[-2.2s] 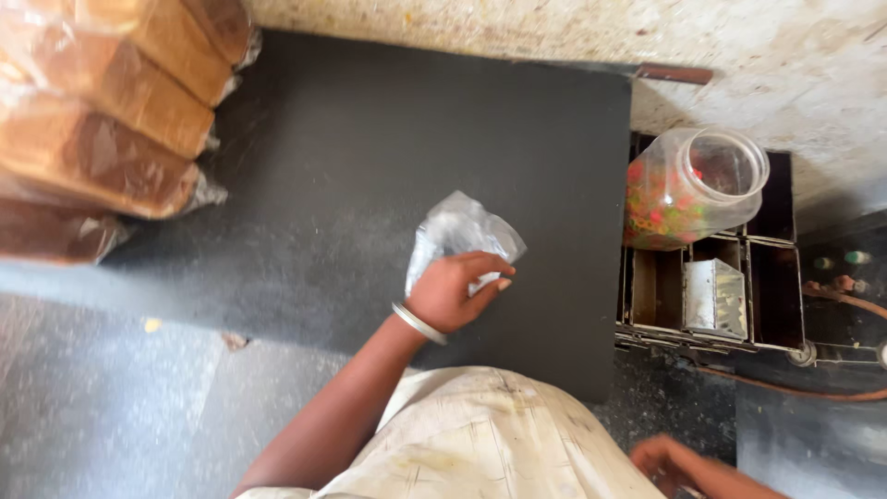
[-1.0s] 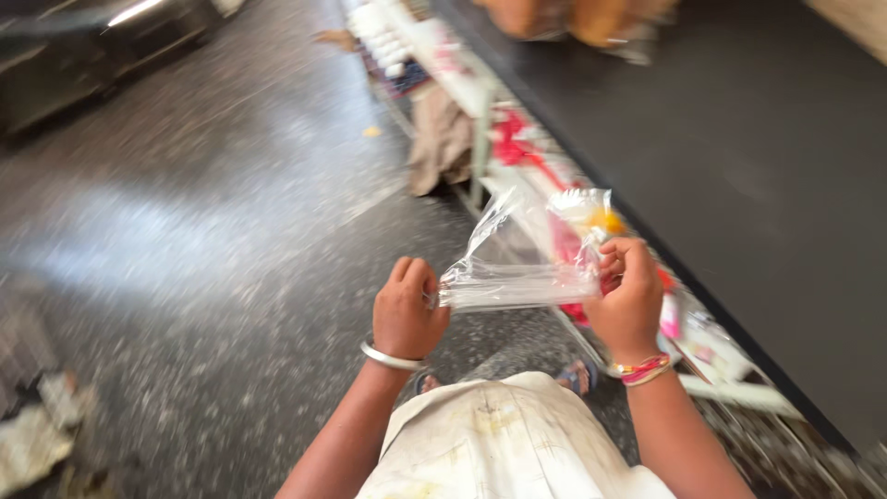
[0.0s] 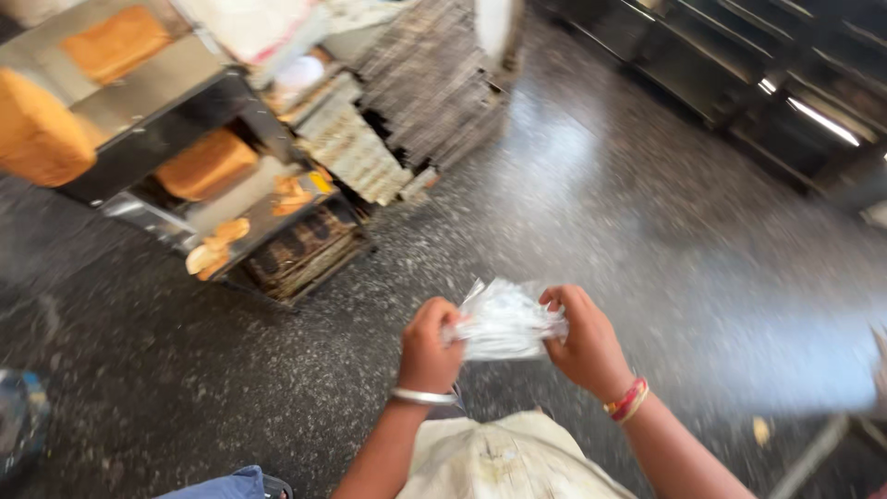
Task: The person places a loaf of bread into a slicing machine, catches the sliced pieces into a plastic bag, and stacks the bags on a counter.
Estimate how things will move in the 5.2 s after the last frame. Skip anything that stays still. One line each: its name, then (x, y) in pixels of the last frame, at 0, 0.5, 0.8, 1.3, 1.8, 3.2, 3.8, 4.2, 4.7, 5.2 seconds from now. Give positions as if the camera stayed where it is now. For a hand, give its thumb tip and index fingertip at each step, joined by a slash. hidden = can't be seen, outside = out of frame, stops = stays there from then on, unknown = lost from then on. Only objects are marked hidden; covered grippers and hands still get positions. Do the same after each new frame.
clear plastic bag: (504, 322) (369, 209) (343, 110) (254, 73) (262, 61) (252, 54) (254, 48) (246, 54) (255, 94) (245, 222)
left hand: (457, 332)/(451, 322) (331, 211)/(323, 201) (311, 127)/(305, 118) (200, 70)/(197, 66) (215, 64)/(212, 71) (206, 62)/(207, 77) (210, 67)/(210, 79) (206, 66)/(206, 77) (236, 111)/(218, 106) (219, 245)/(207, 223)
right hand: (548, 336)/(547, 301) (442, 206)/(449, 171) (404, 115)/(409, 87) outside outside unknown

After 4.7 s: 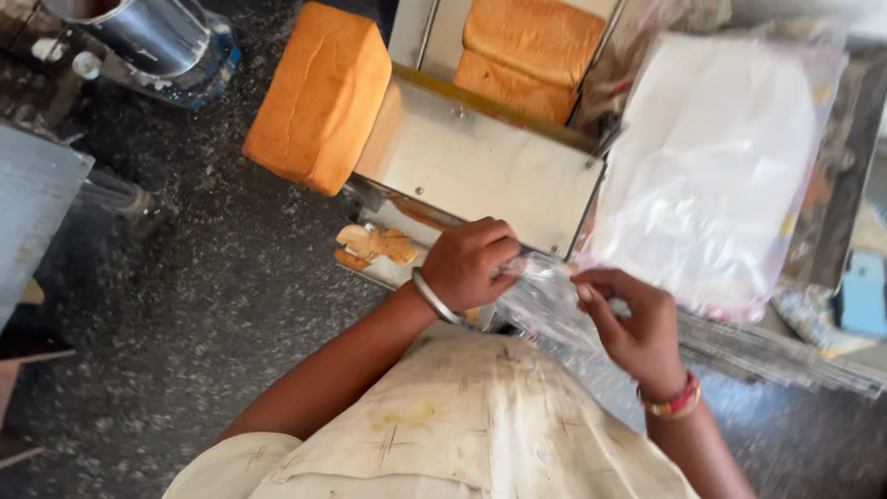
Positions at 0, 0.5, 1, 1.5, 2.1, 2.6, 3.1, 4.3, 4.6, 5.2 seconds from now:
clear plastic bag: (547, 302) (406, 265) (429, 253) (418, 260) (417, 260) (412, 265) (411, 268) (457, 243) (483, 319) (466, 152)
loaf of bread: (449, 198) (449, 198) (450, 225) (437, 228) (435, 231) (433, 228) (432, 227) (493, 161) (490, 148) (490, 148)
left hand: (511, 272)/(502, 258) (365, 252)/(379, 230) (416, 207)/(410, 191) (411, 216)/(411, 200) (411, 221)/(414, 193) (406, 223)/(409, 198) (404, 228)/(408, 208) (435, 188)/(480, 133) (486, 253)/(521, 226) (415, 200)/(394, 158)
right hand: (578, 284)/(577, 274) (461, 278)/(478, 261) (469, 219)/(488, 225) (454, 230)/(473, 232) (440, 232)/(464, 233) (437, 238)/(469, 232) (435, 243)/(466, 243) (535, 241)/(538, 203) (514, 322)/(537, 265) (558, 183)/(584, 234)

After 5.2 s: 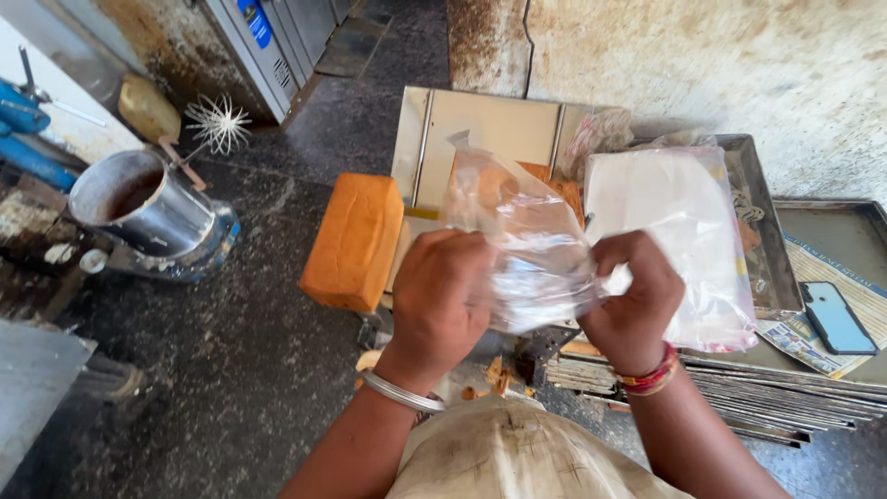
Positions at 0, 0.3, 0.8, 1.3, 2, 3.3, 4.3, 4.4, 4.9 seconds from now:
clear plastic bag: (527, 243) (531, 147) (513, 135) (540, 255) (533, 244) outside hidden hidden hidden
loaf of bread: (527, 229) (527, 229) (527, 229) (527, 229) (537, 247) outside outside hidden hidden
left hand: (500, 275)/(491, 246) (509, 207)/(507, 193) (457, 192)/(450, 183) (464, 285)/(467, 274) (556, 313)/(526, 235) outside unknown
right hand: (584, 258)/(610, 287) (618, 186)/(630, 212) (583, 210)/(595, 201) (561, 310)/(564, 285) (571, 276)/(543, 257) outside/(432, 484) outside unknown

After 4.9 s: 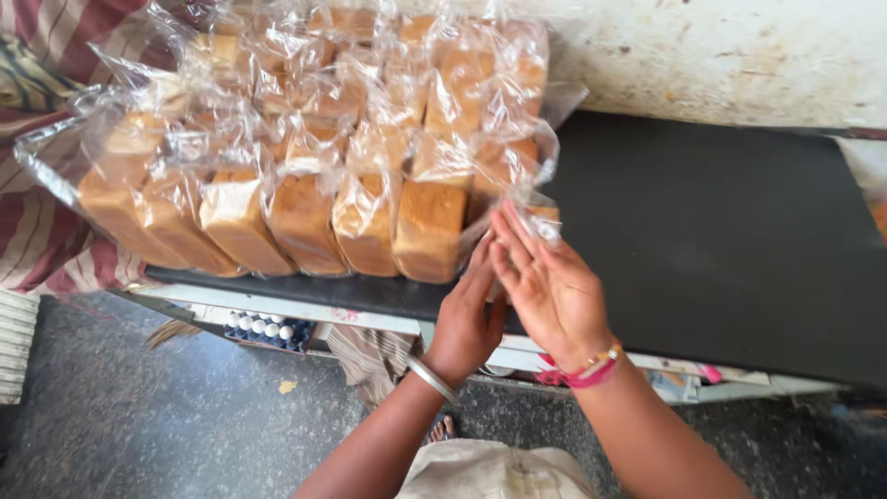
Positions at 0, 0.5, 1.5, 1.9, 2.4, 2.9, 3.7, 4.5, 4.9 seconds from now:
clear plastic bag: (527, 215) (465, 181) hidden hidden hidden hidden hidden hidden hidden
loaf of bread: (529, 229) (467, 217) hidden hidden hidden hidden hidden hidden hidden
left hand: (506, 302)/(497, 242) (463, 309)/(450, 281) outside outside outside unknown
right hand: (546, 246)/(534, 227) (465, 294)/(461, 317) outside outside outside outside unknown

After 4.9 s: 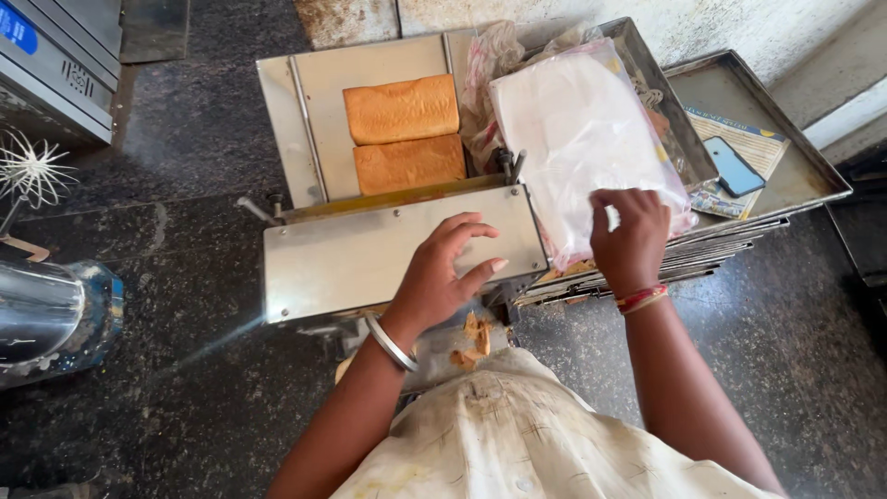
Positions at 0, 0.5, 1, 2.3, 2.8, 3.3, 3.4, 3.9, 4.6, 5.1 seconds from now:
clear plastic bag: hidden (508, 319) (578, 431) (469, 490) (408, 472) (409, 400) (409, 400) (427, 363) (432, 346) (436, 345)
loaf of bread: (455, 330) (455, 330) (455, 330) (455, 330) (455, 330) (455, 330) (455, 330) (417, 316) (423, 308) (425, 310)
left hand: (500, 267)/(492, 236) (499, 408)/(484, 322) (439, 434)/(432, 430) outside/(422, 496) (380, 472)/(370, 455) (362, 402)/(362, 353) (364, 391)/(360, 344) (386, 349)/(377, 308) (399, 322)/(395, 302) (403, 315)/(401, 306)
right hand: (594, 200)/(593, 198) (493, 420)/(490, 419) (693, 341)/(650, 337) (522, 479)/(519, 448) (444, 470)/(439, 441) (449, 362)/(464, 314) (446, 341)/(472, 295) (444, 318)/(460, 298) (451, 304)/(471, 286) (452, 304)/(468, 297)

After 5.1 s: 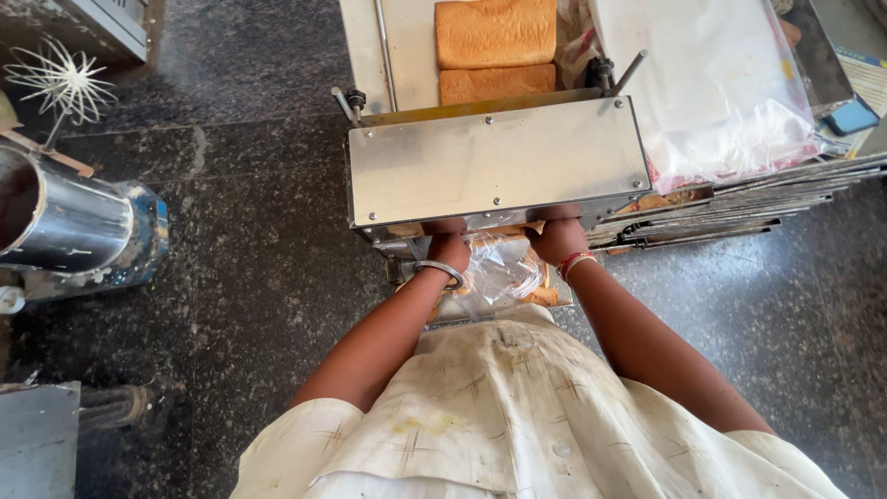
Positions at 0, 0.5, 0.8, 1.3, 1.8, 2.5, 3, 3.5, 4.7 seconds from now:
clear plastic bag: (499, 273) (495, 280) (495, 277) (500, 275) (501, 279) (503, 281) (500, 284) (498, 291) (424, 318)
loaf of bread: (502, 231) (499, 237) (500, 234) (500, 237) (500, 241) (502, 238) (499, 238) (502, 239) (523, 279)
left hand: (466, 242)/(463, 233) (468, 248)/(460, 233) (468, 248)/(461, 236) (473, 244)/(467, 235) (471, 250)/(464, 247) (471, 253)/(460, 245) (471, 254)/(457, 242) (470, 258)/(456, 247) (433, 341)/(481, 287)
right hand: (524, 230)/(538, 223) (522, 236)/(545, 235) (521, 233)/(541, 230) (514, 231)/(540, 238) (513, 236)/(535, 232) (520, 244)/(542, 232) (522, 248)/(543, 229) (526, 253)/(546, 234) (567, 261)/(559, 260)

